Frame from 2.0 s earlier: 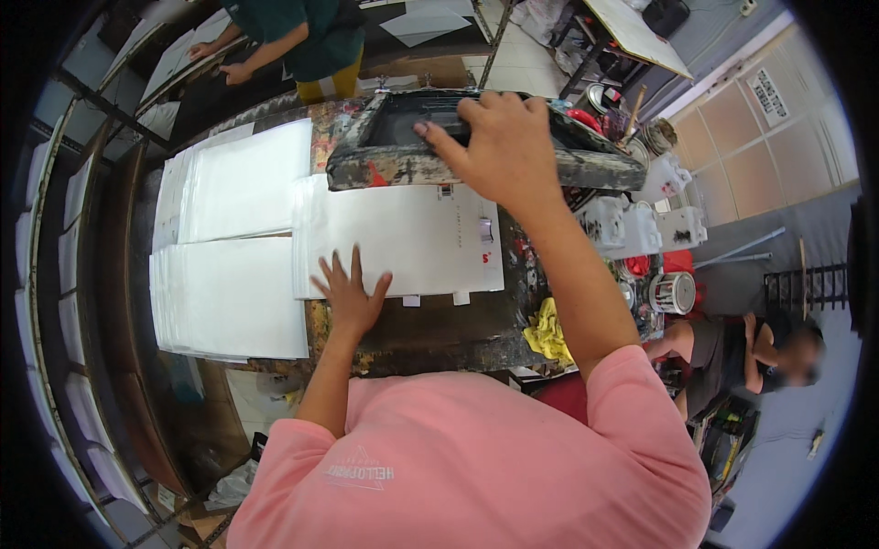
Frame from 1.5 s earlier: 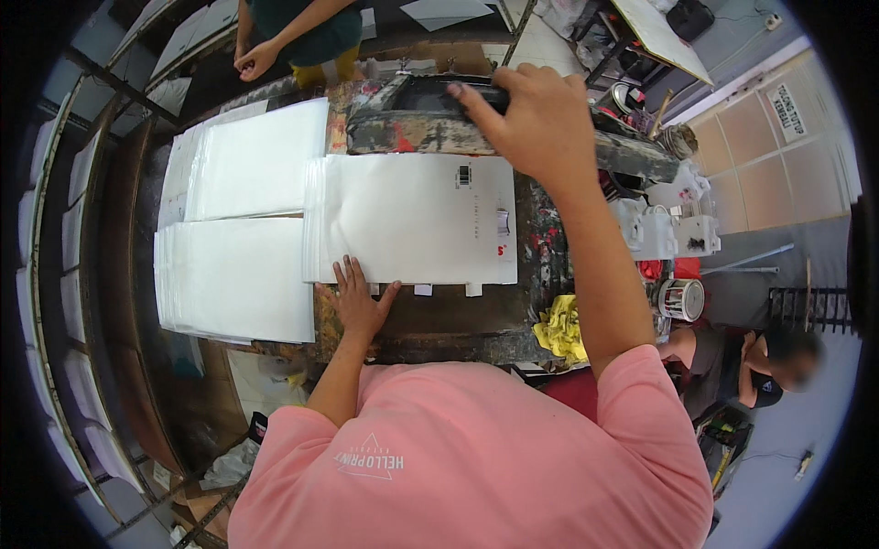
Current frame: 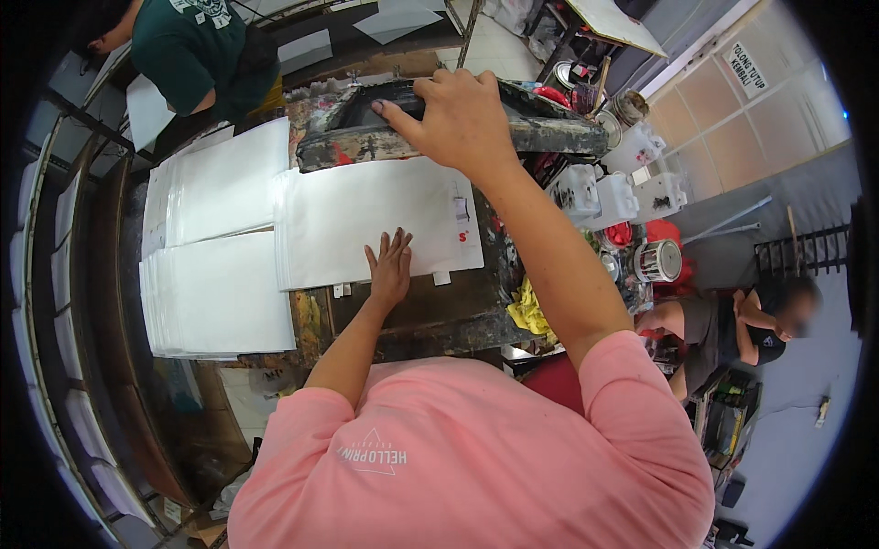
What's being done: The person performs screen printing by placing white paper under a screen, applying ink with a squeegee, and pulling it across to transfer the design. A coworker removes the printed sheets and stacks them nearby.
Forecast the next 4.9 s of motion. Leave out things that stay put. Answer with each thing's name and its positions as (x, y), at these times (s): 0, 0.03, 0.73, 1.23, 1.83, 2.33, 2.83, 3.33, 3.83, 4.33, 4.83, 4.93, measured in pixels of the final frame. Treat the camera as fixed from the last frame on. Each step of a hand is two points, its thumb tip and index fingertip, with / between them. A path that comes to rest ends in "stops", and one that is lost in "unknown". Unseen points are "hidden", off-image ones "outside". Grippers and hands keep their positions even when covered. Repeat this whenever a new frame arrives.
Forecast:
ink-stained screen printing frame: (442, 124) (442, 123) (436, 124) (436, 129) (431, 128) (419, 131) (427, 166) (438, 184) (437, 178) (441, 128) (421, 99) (424, 103)
small black squeegee: (416, 104) (415, 104) (418, 108) (421, 114) (421, 116) (435, 107) (434, 208) (435, 251) (432, 194) (428, 127) (431, 73) (428, 78)
white printed sheet: (382, 224) (382, 223) (380, 230) (380, 223) (381, 230) (374, 221) (319, 226) (319, 226) (319, 226) (319, 226) (370, 218) (365, 220)
left hand: (406, 251)/(407, 236) (406, 251)/(407, 236) (418, 262)/(411, 239) (414, 255)/(410, 235) (424, 263)/(418, 239) (431, 264)/(424, 238) (306, 260)/(373, 252) (346, 277)/(386, 291) (348, 273)/(384, 282) (327, 234)/(339, 205) (366, 288)/(319, 267) (366, 276)/(318, 255)
right hand: (380, 113)/(423, 95) (381, 113)/(424, 95) (384, 115)/(427, 99) (386, 124)/(427, 106) (388, 123)/(430, 109) (397, 113)/(436, 98) (434, 225)/(434, 189) (440, 260)/(427, 238) (436, 207)/(429, 189) (395, 141)/(435, 125) (391, 78)/(438, 69) (390, 82)/(435, 72)

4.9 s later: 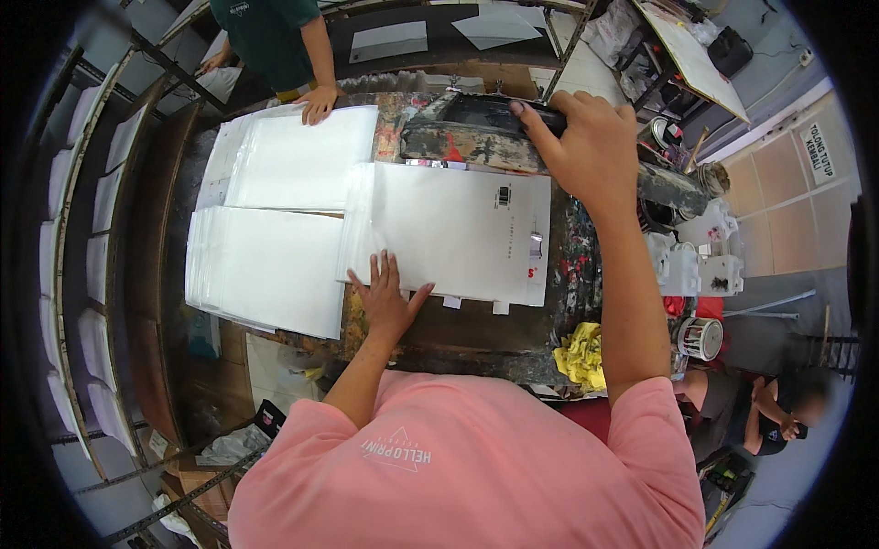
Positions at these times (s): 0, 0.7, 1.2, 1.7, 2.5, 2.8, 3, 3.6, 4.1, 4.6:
ink-stained screen printing frame: (543, 143) (546, 152) (536, 149) (525, 200) (518, 207) (523, 200) (534, 196) (535, 136) (537, 165) (536, 153)
small black squeegee: (552, 118) (543, 119) (560, 117) (514, 245) (507, 177) (509, 272) (514, 238) (563, 118) (539, 144) (549, 126)
white printed sheet: (445, 233) (357, 225) (357, 225) (357, 225) hidden hidden hidden hidden hidden hidden
white printed sheet: hidden (391, 222) (391, 222) (391, 222) (391, 222) (391, 222) (391, 222) (445, 232) (441, 232) (178, 189)
left hand: (429, 284)/(386, 252) (456, 280)/(449, 251) (487, 291)/(486, 264) (378, 260)/(431, 271) (412, 276)/(442, 293) (407, 275)/(438, 288) (376, 257)/(433, 260) (428, 300)/(388, 267) (380, 245)/(346, 230) (486, 292)/(485, 264)
right hand: (515, 113)/(557, 112) (514, 119)/(553, 113) (525, 112)/(551, 102) (514, 253)/(519, 226) (511, 190)/(505, 173) (506, 275)/(510, 254) (496, 250)/(525, 229) (523, 110)/(562, 108) (508, 141)/(548, 132) (514, 123)/(557, 121)

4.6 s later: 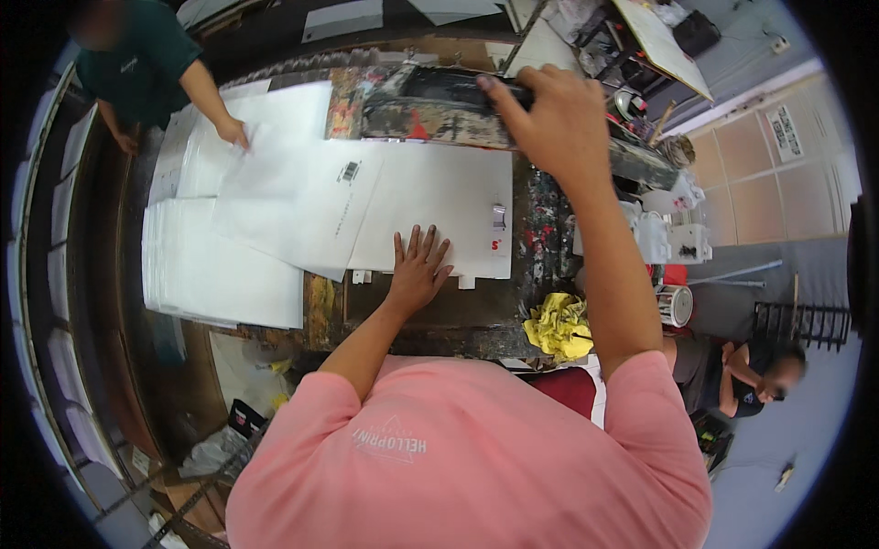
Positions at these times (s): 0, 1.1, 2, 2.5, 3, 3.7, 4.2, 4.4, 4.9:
ink-stained screen printing frame: (505, 121) (484, 172) (483, 179) (480, 183) (482, 180) (521, 129) (505, 114) (514, 120) (513, 123)
small black squeegee: (519, 93) (471, 183) (469, 254) (461, 240) (467, 192) (501, 107) (511, 86) (509, 91) (504, 96)
white printed sheet: (429, 209) (429, 209) (429, 209) (429, 209) (429, 209) (418, 212) (408, 209) (414, 214) (316, 209)
left hand: (450, 269)/(448, 240) (360, 255)/(399, 266) (366, 257)/(400, 267) (369, 256)/(405, 274) (368, 259)/(406, 275) (387, 260)/(352, 224) (394, 264)/(349, 233) (381, 218)/(343, 195) (415, 262)/(420, 234)
right hand: (484, 90)/(527, 90) (485, 194)/(474, 172) (472, 259)/(468, 240) (466, 242)/(460, 225) (472, 201)/(467, 186) (468, 101)/(515, 96) (476, 80)/(519, 78) (472, 89)/(515, 85) (473, 95)/(516, 87)

